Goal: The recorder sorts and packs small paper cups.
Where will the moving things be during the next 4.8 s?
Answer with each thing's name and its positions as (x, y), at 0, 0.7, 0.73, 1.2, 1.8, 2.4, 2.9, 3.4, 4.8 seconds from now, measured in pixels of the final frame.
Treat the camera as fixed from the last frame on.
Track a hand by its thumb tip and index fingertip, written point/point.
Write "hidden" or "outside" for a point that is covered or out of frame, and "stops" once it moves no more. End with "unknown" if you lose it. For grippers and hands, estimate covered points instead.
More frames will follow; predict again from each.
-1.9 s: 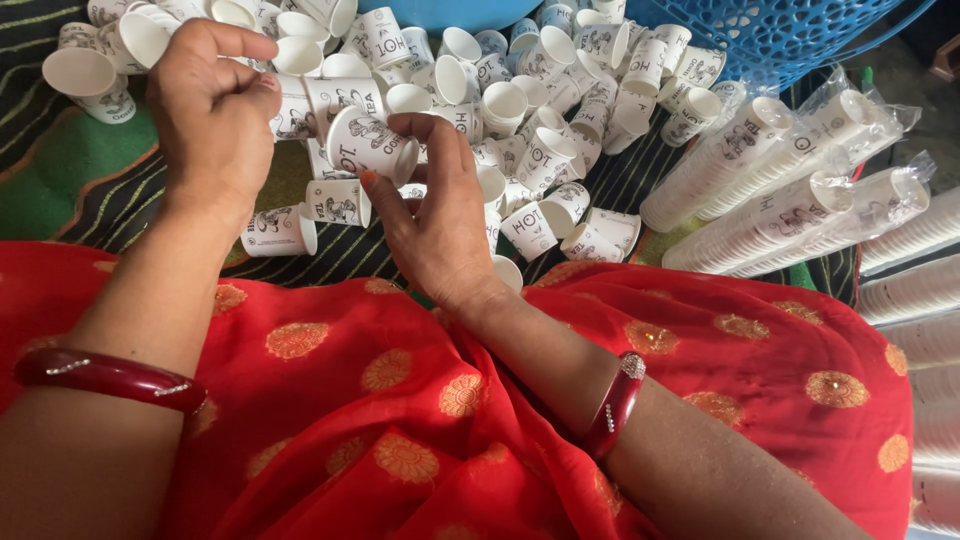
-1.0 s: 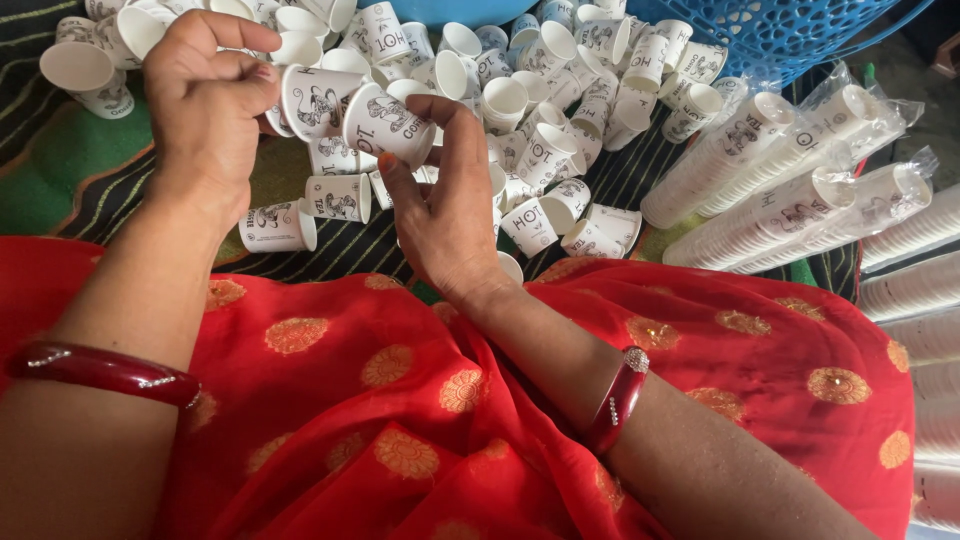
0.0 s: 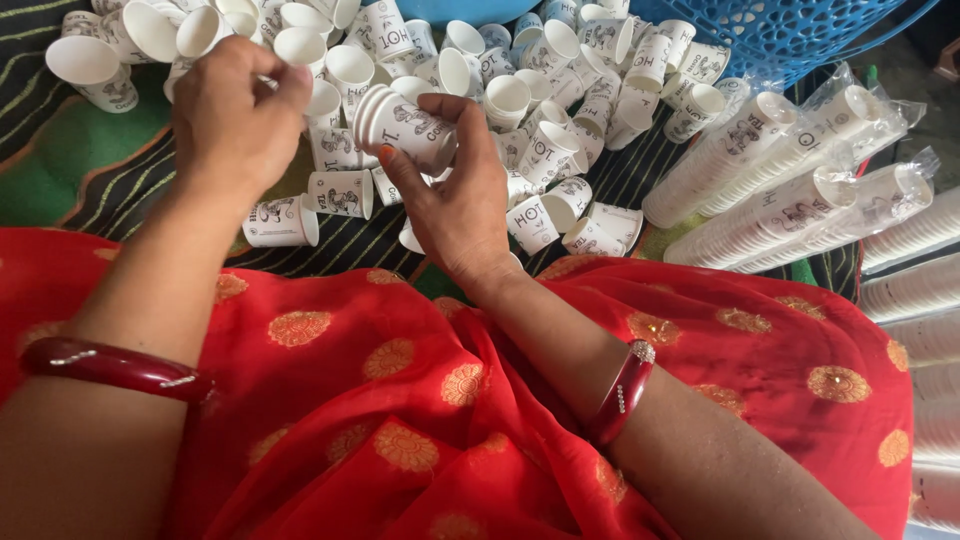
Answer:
stack of nested paper cups: (406, 129) (412, 137) (412, 137) (386, 155) (401, 146) (400, 149) (398, 153) (386, 156) (382, 158)
white printed paper cup: (341, 192) (311, 158) (308, 150) (322, 121) (368, 120) hidden hidden hidden hidden
white printed paper cup: (281, 222) (281, 222) (281, 222) (281, 222) (273, 230) (268, 235) (301, 148) (320, 114) hidden
left hand: (319, 74)/(299, 69) (329, 189)/(305, 137) (332, 180)/(304, 132) (309, 84)/(314, 82) (364, 93)/(372, 115) (321, 188)/(244, 172) (318, 167)/(276, 152) (306, 76)/(327, 104) (292, 113)/(257, 66)
right hand: (381, 151)/(427, 103) (391, 157)/(436, 113) (391, 159)/(435, 113) (365, 183)/(407, 130) (375, 173)/(422, 119) (371, 177)/(409, 108) (368, 179)/(407, 110) (359, 187)/(391, 113) (354, 193)/(378, 121)

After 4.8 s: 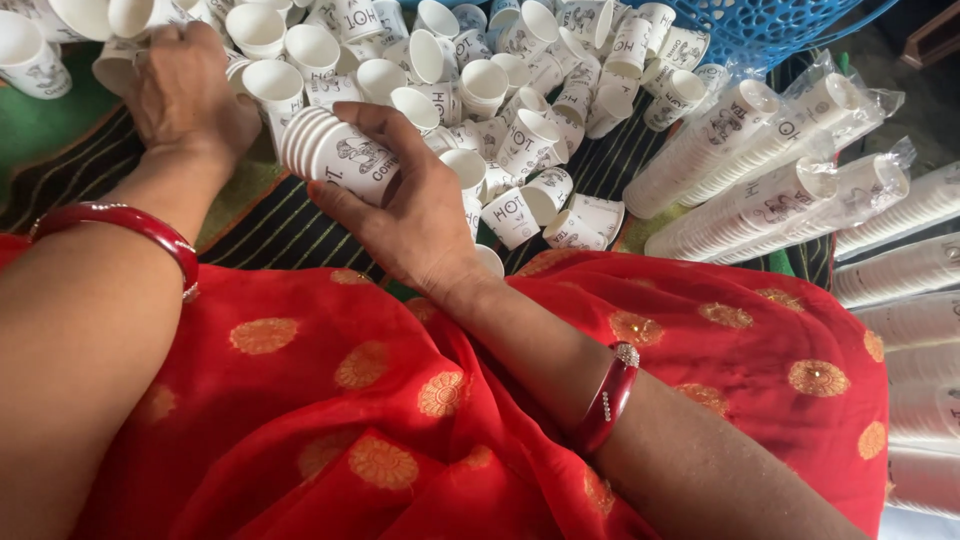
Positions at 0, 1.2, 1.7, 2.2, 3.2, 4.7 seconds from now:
stack of nested paper cups: (342, 154) (333, 158) (338, 159) (353, 148) (350, 142) (321, 159)
white printed paper cup: hidden (263, 79) (250, 74) (203, 68) (203, 92) (258, 139)
white printed paper cup: hidden hidden hidden (271, 83) (273, 102) (270, 145)
left hand: (247, 101)/(205, 50) (228, 71)/(255, 47) (216, 74)/(241, 41) (167, 44)/(188, 48) (213, 76)/(222, 76) (295, 132)/(294, 119)
right hand: (312, 194)/(337, 115) (306, 197)/(330, 118) (309, 197)/(334, 116) (324, 185)/(352, 106) (324, 182)/(346, 103) (307, 206)/(320, 122)

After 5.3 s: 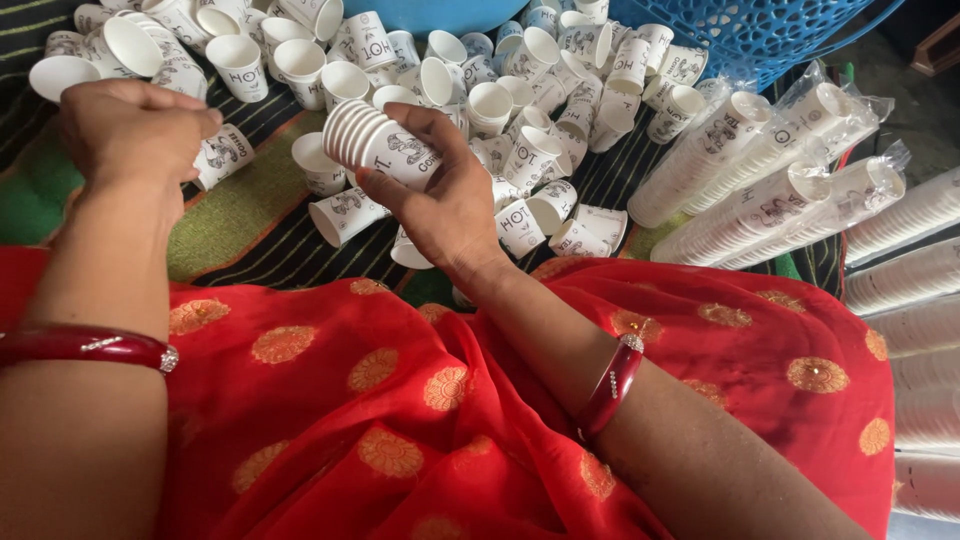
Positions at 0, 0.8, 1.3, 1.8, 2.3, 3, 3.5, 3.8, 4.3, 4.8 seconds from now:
stack of nested paper cups: (382, 145) (370, 154) (368, 155) (368, 156) (370, 158) (371, 155) (372, 151) (376, 146) (351, 158) (270, 148)
white printed paper cup: (221, 154) (262, 140) (271, 112) (280, 109) (299, 118) (294, 111) (297, 114) (325, 116) hidden hidden
left hand: (228, 120)/(215, 111) (257, 159)/(230, 121) (239, 121)/(222, 77) (233, 100)/(203, 61) (267, 100)/(264, 68) (259, 93)/(254, 63) (259, 92)/(266, 73) (302, 102)/(310, 82) (370, 131)/(324, 91) (249, 104)/(197, 108)
right hand: (358, 178)/(389, 111) (349, 188)/(374, 121) (349, 192)/(373, 124) (348, 193)/(374, 125) (350, 194)/(372, 129) (348, 194)/(373, 125) (351, 187)/(384, 122) (358, 181)/(411, 122) (347, 210)/(393, 141) (382, 248)/(335, 183)

